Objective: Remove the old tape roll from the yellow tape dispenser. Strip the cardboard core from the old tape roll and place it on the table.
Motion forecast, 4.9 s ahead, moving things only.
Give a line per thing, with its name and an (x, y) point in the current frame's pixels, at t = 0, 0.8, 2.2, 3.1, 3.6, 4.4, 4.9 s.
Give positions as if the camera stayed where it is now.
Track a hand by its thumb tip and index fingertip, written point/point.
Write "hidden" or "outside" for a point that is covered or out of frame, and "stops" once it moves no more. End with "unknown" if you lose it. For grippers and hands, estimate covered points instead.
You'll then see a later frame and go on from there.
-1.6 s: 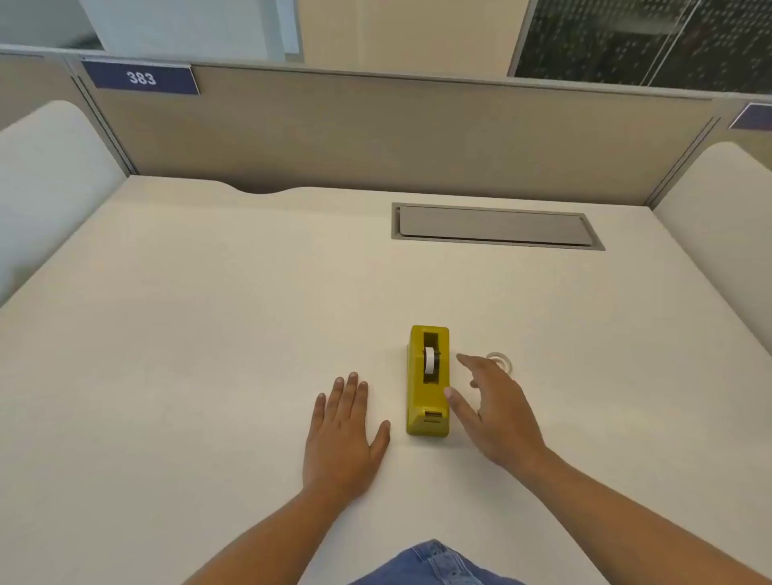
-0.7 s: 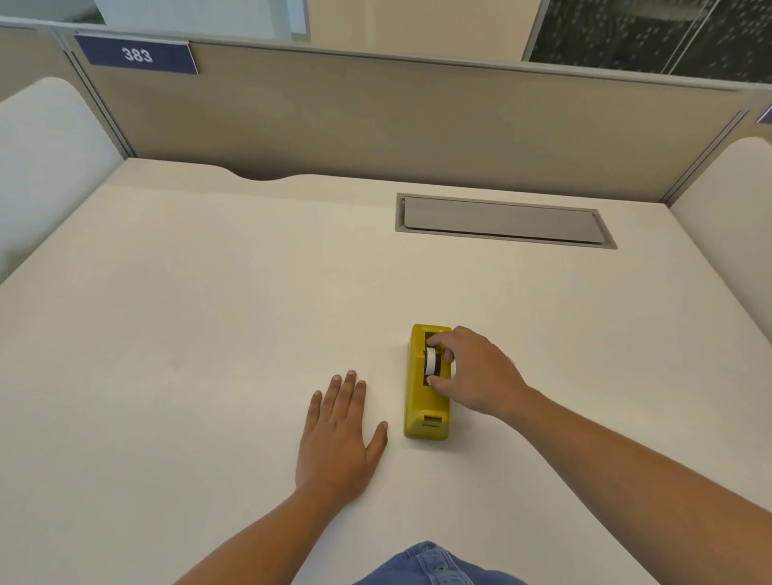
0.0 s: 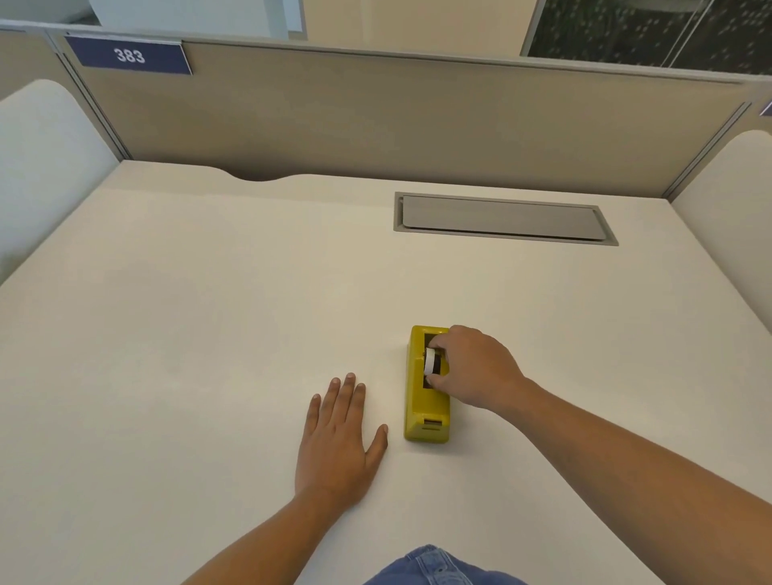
white empty tape core: (429, 362) (430, 361) (448, 392) (450, 415) (459, 417) (462, 412) (491, 392)
black dispenser axle: (435, 362) (438, 360) (453, 392) (461, 424) (467, 420) (447, 412) (437, 397)
left hand: (381, 423)/(358, 378) (444, 421)/(417, 373) (420, 410)/(406, 381) (453, 412)/(454, 405) (444, 412)/(453, 402) (432, 406)/(447, 407) (416, 393)/(433, 396)
right hand: (423, 372)/(426, 345) (437, 376)/(445, 370) (447, 409)/(466, 408) (447, 434)/(445, 398) (451, 437)/(473, 424) (455, 428)/(473, 405) (481, 401)/(492, 384)

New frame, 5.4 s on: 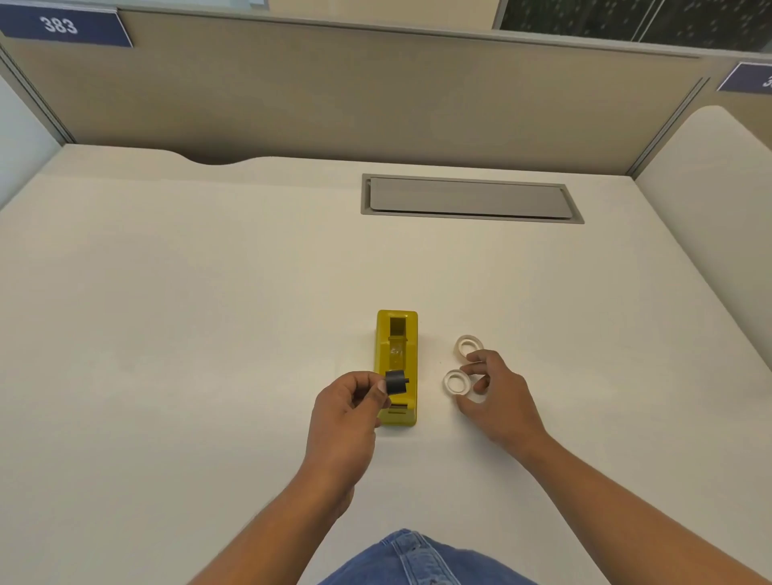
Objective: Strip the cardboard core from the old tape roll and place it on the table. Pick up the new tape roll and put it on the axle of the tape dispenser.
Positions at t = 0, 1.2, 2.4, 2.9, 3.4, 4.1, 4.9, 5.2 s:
black dispenser axle: (396, 382) (399, 386) (389, 379) (392, 395) (396, 398) (403, 398) (398, 359) (396, 336)
clear tape roll: (468, 347) (470, 348) (451, 340) (422, 392) (410, 402) (401, 402) (395, 356) (394, 330)
left hand: (376, 380)/(391, 381) (379, 384)/(393, 385) (368, 378)/(384, 379) (372, 393)/(390, 392) (377, 395)/(393, 394) (388, 389)/(400, 392) (384, 354)/(389, 359) (383, 331)/(386, 333)
right hand: (455, 397)/(467, 361) (468, 361)/(474, 328) (444, 343)/(453, 316) (419, 399)/(420, 362) (408, 414)/(408, 371) (401, 420)/(399, 371) (397, 375)/(394, 340) (393, 350)/(392, 322)

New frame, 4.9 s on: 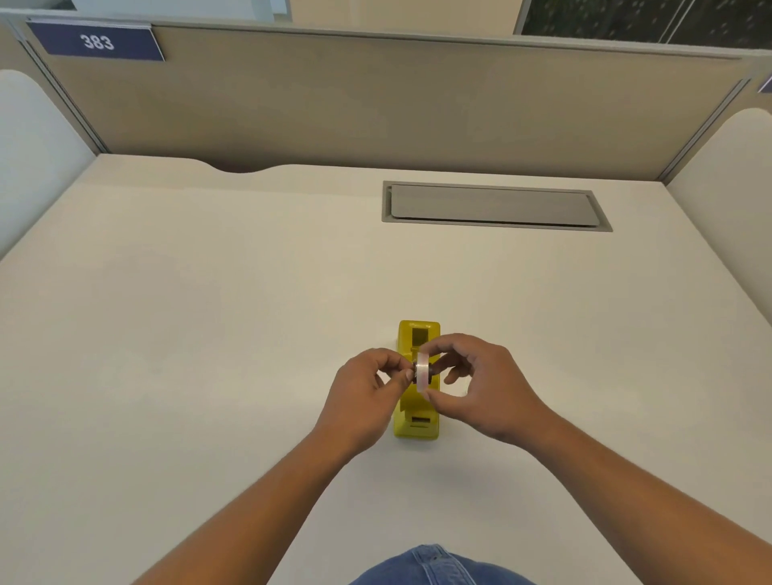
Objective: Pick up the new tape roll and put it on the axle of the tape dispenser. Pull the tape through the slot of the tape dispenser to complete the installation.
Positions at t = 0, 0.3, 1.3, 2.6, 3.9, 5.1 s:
black dispenser axle: (422, 373) (420, 348) (423, 349) (422, 352) (418, 360) (418, 360)
clear tape roll: (422, 373) (420, 348) (419, 348) (419, 351) (419, 358) (418, 360)
left hand: (408, 368)/(413, 373) (407, 343)/(409, 345) (410, 338)/(413, 338) (388, 381)/(380, 388) (438, 421)/(405, 384) (423, 365)/(422, 349)
right hand: (422, 390)/(419, 354) (417, 363)/(416, 334) (417, 366)/(415, 334) (417, 368)/(415, 337) (419, 383)/(419, 340) (419, 348)/(419, 356)

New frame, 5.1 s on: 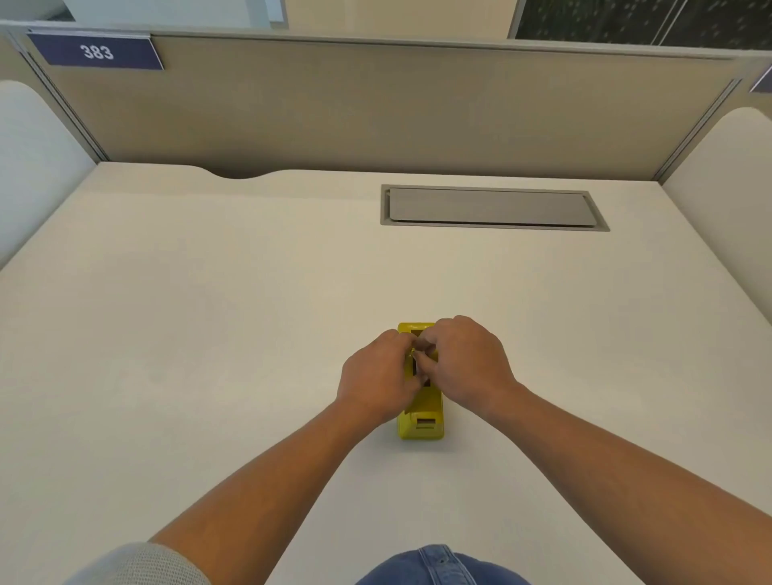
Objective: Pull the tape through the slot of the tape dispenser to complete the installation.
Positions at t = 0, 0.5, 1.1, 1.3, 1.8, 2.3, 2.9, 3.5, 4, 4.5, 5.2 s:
left hand: (424, 366)/(422, 350) (417, 369)/(413, 362) (433, 381)/(423, 354) (445, 430)/(412, 346) (444, 421)/(407, 338) (436, 424)/(404, 337) (433, 426)/(404, 337) (432, 427)/(403, 338) (435, 427)/(405, 338) (437, 428)/(403, 338) (433, 449)/(408, 340)
right hand: (419, 349)/(420, 356) (419, 346)/(422, 356) (422, 358)/(426, 368) (424, 367)/(426, 374) (423, 381)/(426, 389) (427, 405)/(430, 412) (438, 405)/(437, 403) (427, 403)/(449, 412) (429, 406)/(454, 408) (427, 422)/(436, 437) (429, 422)/(434, 450)

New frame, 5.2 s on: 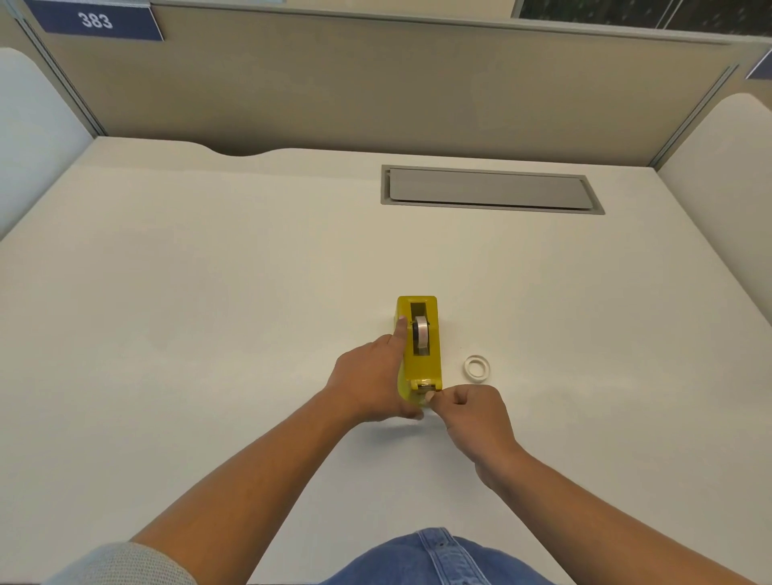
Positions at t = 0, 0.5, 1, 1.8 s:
left hand: (431, 414)/(408, 311) (432, 399)/(403, 310) (433, 392)/(404, 309) (425, 392)/(385, 330)
right hand: (428, 388)/(432, 413) (429, 387)/(435, 403) (430, 400)/(446, 387) (449, 404)/(455, 389)

